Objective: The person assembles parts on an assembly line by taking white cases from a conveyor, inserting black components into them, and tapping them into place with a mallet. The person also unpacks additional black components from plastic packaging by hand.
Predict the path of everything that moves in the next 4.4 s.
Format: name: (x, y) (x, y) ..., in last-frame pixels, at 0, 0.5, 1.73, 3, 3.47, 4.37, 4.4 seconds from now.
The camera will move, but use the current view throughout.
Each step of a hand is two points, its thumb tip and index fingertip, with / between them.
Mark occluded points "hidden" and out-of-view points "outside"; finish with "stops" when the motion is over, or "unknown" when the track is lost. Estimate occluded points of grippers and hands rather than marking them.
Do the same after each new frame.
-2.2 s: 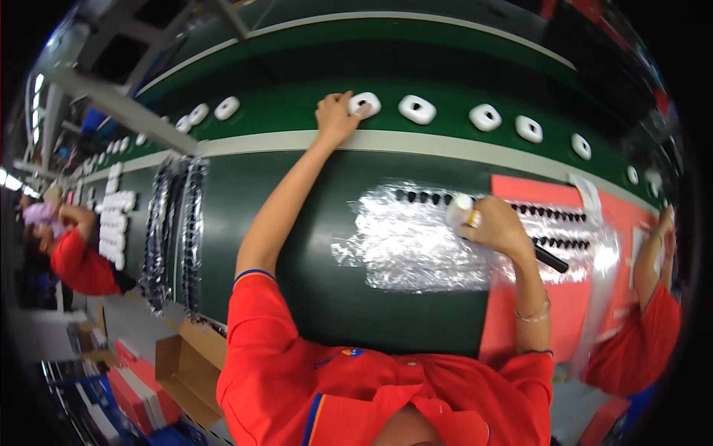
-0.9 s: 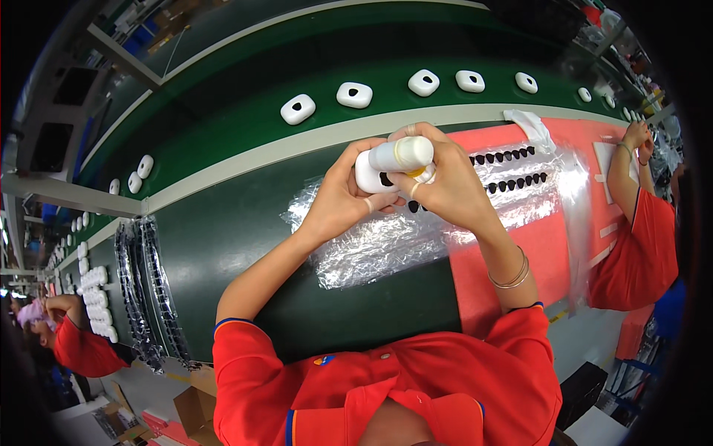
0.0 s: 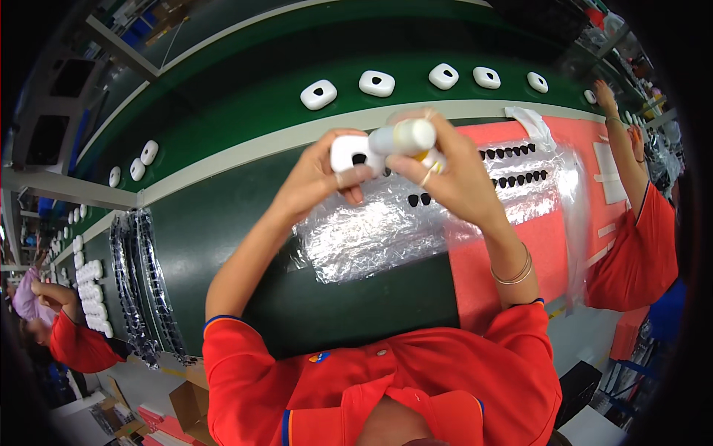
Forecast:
white-headed mallet with black handle: (408, 142) (420, 182) (441, 150) (455, 156) (433, 162) (432, 156) (428, 162)
white rounded case: (355, 156) (273, 106) (377, 78) stops
white rounded case: (149, 152) (149, 152) (410, 165) (266, 103) (302, 87) stops
white rounded case: (137, 168) (137, 168) (137, 168) (137, 168) (176, 139) (399, 177) (400, 179)
left hand: (368, 168)/(362, 140) (269, 108)/(242, 101) (401, 192)/(402, 143) (303, 114)/(282, 98) (178, 135)/(155, 129) (411, 202)/(408, 157) (412, 203)/(408, 158)
right hand: (394, 169)/(399, 135) (421, 203)/(424, 189) (423, 170)/(428, 142) (429, 174)/(438, 156) (427, 186)/(437, 170) (419, 175)/(424, 146) (419, 179)/(423, 148)

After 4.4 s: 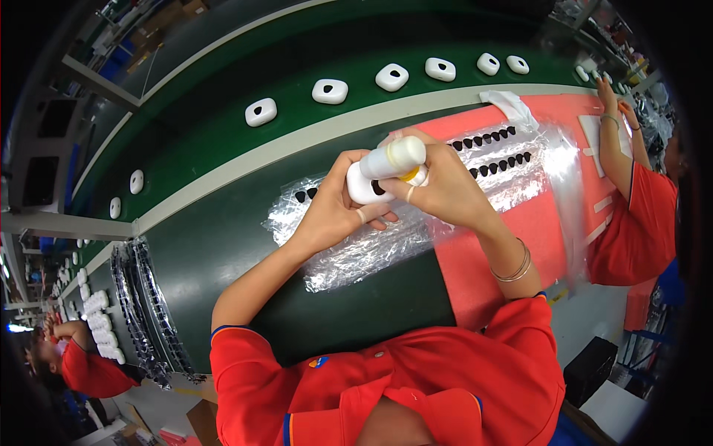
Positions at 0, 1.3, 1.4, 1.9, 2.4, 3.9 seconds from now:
white-headed mallet with black handle: (398, 162) (419, 173) (423, 174) (409, 157) (409, 146) (431, 167)
white rounded case: (370, 183) (256, 119) (262, 117) stops
white rounded case: (137, 181) (137, 181) (137, 181) (182, 140) (364, 170) (245, 123)
left hand: (387, 205)/(380, 160) (238, 125)/(212, 121) (211, 130)/(182, 130) (197, 141)/(181, 132) (385, 189)/(376, 144) (253, 121)/(233, 113)
right hand: (390, 180)/(391, 149) (428, 193)/(429, 177) (433, 190)/(429, 174) (411, 179)/(407, 158) (394, 168)/(394, 140) (427, 187)/(437, 168)

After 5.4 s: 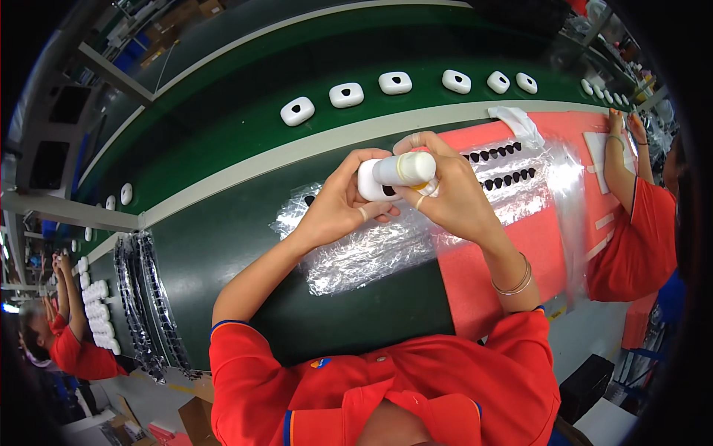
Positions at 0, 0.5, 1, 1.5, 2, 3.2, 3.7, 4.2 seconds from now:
white-headed mallet with black handle: (408, 172) (394, 168) (434, 161) (527, 230) (507, 245) (502, 305) stops
white rounded case: (378, 181) (368, 182) (335, 155) (237, 152) stops
clear strip of black components: hidden hidden hidden hidden (110, 386) (201, 292) (189, 318) (139, 334)
plastic pack of black component strips: (159, 307) (159, 307) (159, 307) (159, 307) (159, 307) (211, 287) (206, 308) (224, 286)
left hand: (390, 204)/(390, 157) (385, 200)/(383, 161) (338, 167)/(329, 138) (319, 250)/(303, 166) outside (210, 217)/(205, 219) (199, 229)/(202, 229) (114, 343)/(115, 335)
right hand: (405, 188)/(403, 159) (394, 189)/(400, 151) (397, 190)/(404, 157) (525, 240)/(524, 209) (517, 251)/(519, 220) (384, 264)/(360, 240) (215, 245)/(228, 207) (243, 190)/(249, 182)

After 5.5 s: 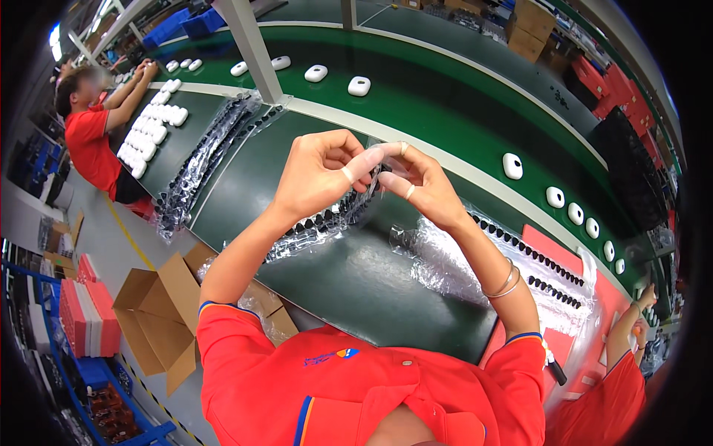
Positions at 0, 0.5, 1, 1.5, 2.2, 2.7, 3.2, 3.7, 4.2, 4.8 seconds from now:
clear strip of black components: (317, 223) (315, 233) (236, 221) (146, 373) (180, 394) (302, 296) (495, 309) (524, 269) (509, 292) (503, 292)
plastic pack of black component strips: (317, 226) (316, 235) (347, 207) (347, 203) (275, 174) stops
left hand: (377, 155)/(366, 167) (380, 163)/(377, 170) (121, 235)/(125, 229) (70, 409)/(71, 406) (96, 439)/(103, 434) (303, 335)/(271, 272) (502, 177)/(511, 141) (433, 148)/(435, 124) (433, 248)/(437, 234) (430, 256)/(444, 242)
right hand: (383, 179)/(373, 153) (396, 166)/(378, 154) (442, 148)/(435, 150) (419, 122)/(431, 117) (267, 198)/(264, 160) (326, 290)/(306, 245) (496, 287)/(489, 236) (557, 334)/(564, 315) (568, 323)/(572, 308) (583, 315)/(591, 310)

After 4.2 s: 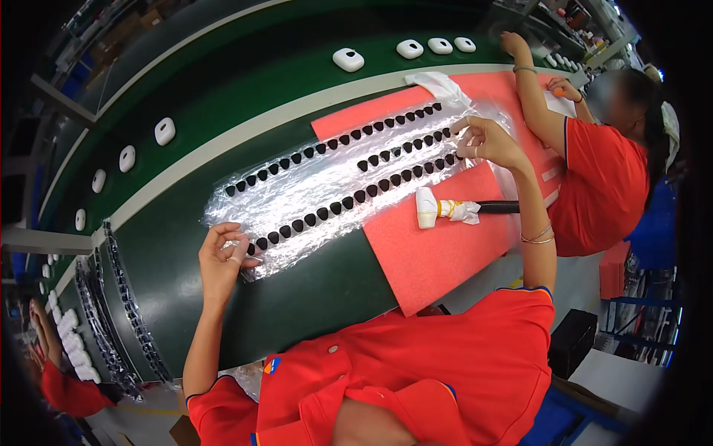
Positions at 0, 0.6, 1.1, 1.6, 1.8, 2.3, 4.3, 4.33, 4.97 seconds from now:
white-headed mallet with black handle: (441, 209) (441, 209) (435, 208) (450, 192) (423, 144) (352, 145) (321, 97) (320, 98) (316, 87)
white rounded case: (165, 130) (165, 130) (165, 130) (165, 130) (165, 130) (165, 130) (288, 121) (288, 121) (291, 112)
left hand: (245, 241)/(238, 225) (242, 255)/(237, 236) (257, 263)/(256, 249) (254, 257)/(252, 245) (252, 259)/(250, 246) (247, 261)/(247, 247) (318, 143)/(306, 102) (319, 143)/(307, 103) (320, 125)/(308, 102)
right hand: (464, 155)/(455, 136) (474, 132)/(480, 119) (446, 213)/(439, 183) (451, 205)/(443, 178) (404, 168)/(407, 148) (364, 163)/(368, 151) (313, 121)/(312, 104) (313, 122)/(312, 104) (317, 106)/(314, 77)

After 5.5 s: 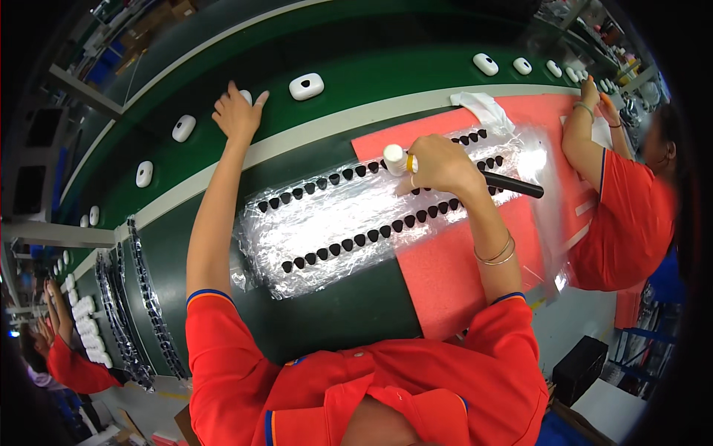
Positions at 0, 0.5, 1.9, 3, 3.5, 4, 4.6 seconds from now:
white-headed mallet with black handle: (402, 162) (418, 120) (430, 145) (402, 132) (370, 145) (441, 130) (406, 129)
white rounded case: (244, 98) (353, 147) (287, 99) (315, 88) stops
white rounded case: (184, 128) (184, 128) (184, 128) (370, 154) (339, 148) (252, 113) (265, 106)
white rounded case: (144, 174) (144, 174) (144, 174) (144, 174) (144, 174) (144, 174) (261, 148)
left hand: (264, 93)/(232, 81) (365, 170)/(359, 125) (275, 96)/(262, 83) (390, 173)/(379, 127) (367, 164)/(360, 131) (247, 109)/(226, 100) (294, 156)/(280, 117)
right hand: (412, 181)/(419, 164) (398, 143)/(399, 132) (438, 161)/(438, 154) (387, 149)/(393, 128) (365, 161)/(367, 128) (433, 150)/(441, 137) (390, 157)/(392, 141)

